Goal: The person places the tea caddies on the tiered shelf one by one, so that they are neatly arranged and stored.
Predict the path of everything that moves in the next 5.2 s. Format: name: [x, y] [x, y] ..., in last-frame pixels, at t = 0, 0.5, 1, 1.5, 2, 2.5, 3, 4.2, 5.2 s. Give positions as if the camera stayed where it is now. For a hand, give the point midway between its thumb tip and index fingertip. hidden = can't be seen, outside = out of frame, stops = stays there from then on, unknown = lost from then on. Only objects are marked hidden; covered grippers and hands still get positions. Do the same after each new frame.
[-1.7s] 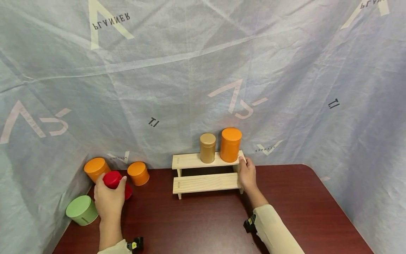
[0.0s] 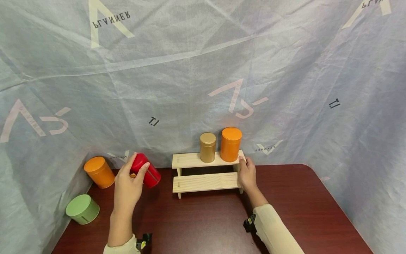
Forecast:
red tea caddy: [146, 171] [153, 169] [160, 167] [169, 162] [177, 160] [182, 158] [185, 156] [186, 149] [186, 149]
left hand: [144, 158] [152, 157] [159, 155] [171, 154] [181, 153] [186, 152] [189, 150] [188, 143] [185, 146]

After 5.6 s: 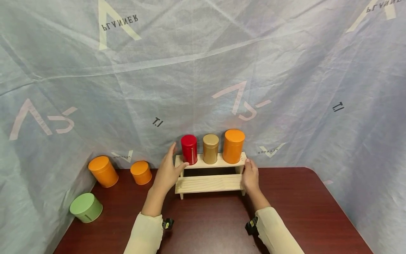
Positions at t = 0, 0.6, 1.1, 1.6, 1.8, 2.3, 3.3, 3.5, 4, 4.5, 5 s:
short orange tea caddy: [141, 173] [141, 173] [141, 173] [141, 173] [144, 171] [143, 171] [144, 172] [145, 171] [151, 171] [159, 172] [167, 175]
left hand: [183, 152] [170, 157] [155, 159] [145, 163] [143, 165] [142, 167] [141, 167] [144, 166] [153, 166] [159, 167] [168, 170]

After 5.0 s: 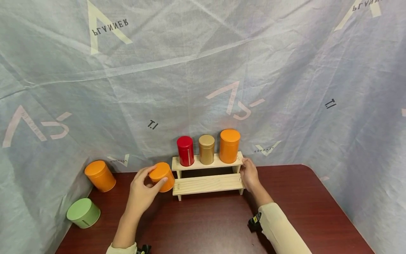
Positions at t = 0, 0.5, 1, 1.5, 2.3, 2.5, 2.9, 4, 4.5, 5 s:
short orange tea caddy: [162, 177] [171, 177] [181, 179] [190, 180] [206, 182] [209, 182] [217, 183] [227, 179] [229, 177] [231, 176]
left hand: [165, 172] [174, 173] [185, 175] [194, 176] [211, 179] [214, 180] [222, 181] [232, 178] [234, 176] [236, 175]

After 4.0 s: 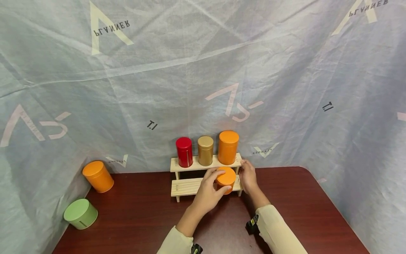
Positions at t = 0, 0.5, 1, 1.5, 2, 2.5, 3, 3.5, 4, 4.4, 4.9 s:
left hand: [231, 179] [233, 177] [235, 176] [235, 176] [231, 176] [226, 178] [216, 178] [210, 178] [204, 178] [199, 178] [187, 179]

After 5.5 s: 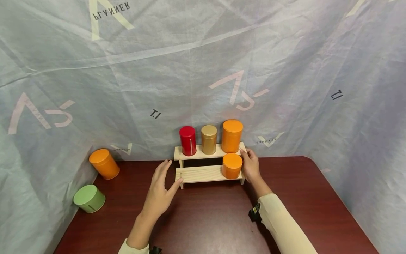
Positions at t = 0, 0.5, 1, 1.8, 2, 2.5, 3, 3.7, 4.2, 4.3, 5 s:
light green tea caddy: [89, 198] [89, 198] [89, 198] [89, 198] [89, 198] [90, 196] [91, 195] [104, 191] [123, 181] [126, 180] [151, 174]
left hand: [179, 170] [165, 172] [148, 174] [111, 182] [103, 183] [92, 187] [88, 189] [101, 183] [121, 175] [125, 173] [152, 169]

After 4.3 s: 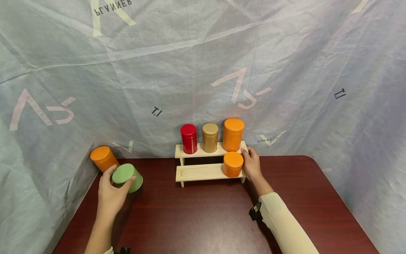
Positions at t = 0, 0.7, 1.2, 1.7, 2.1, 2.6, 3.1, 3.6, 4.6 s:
light green tea caddy: [128, 178] [152, 172] [159, 172] [167, 171] [174, 171] [185, 169] [193, 169] [202, 167] [210, 166]
left hand: [126, 171] [153, 166] [161, 167] [171, 167] [179, 167] [190, 166] [198, 166] [206, 164] [214, 162]

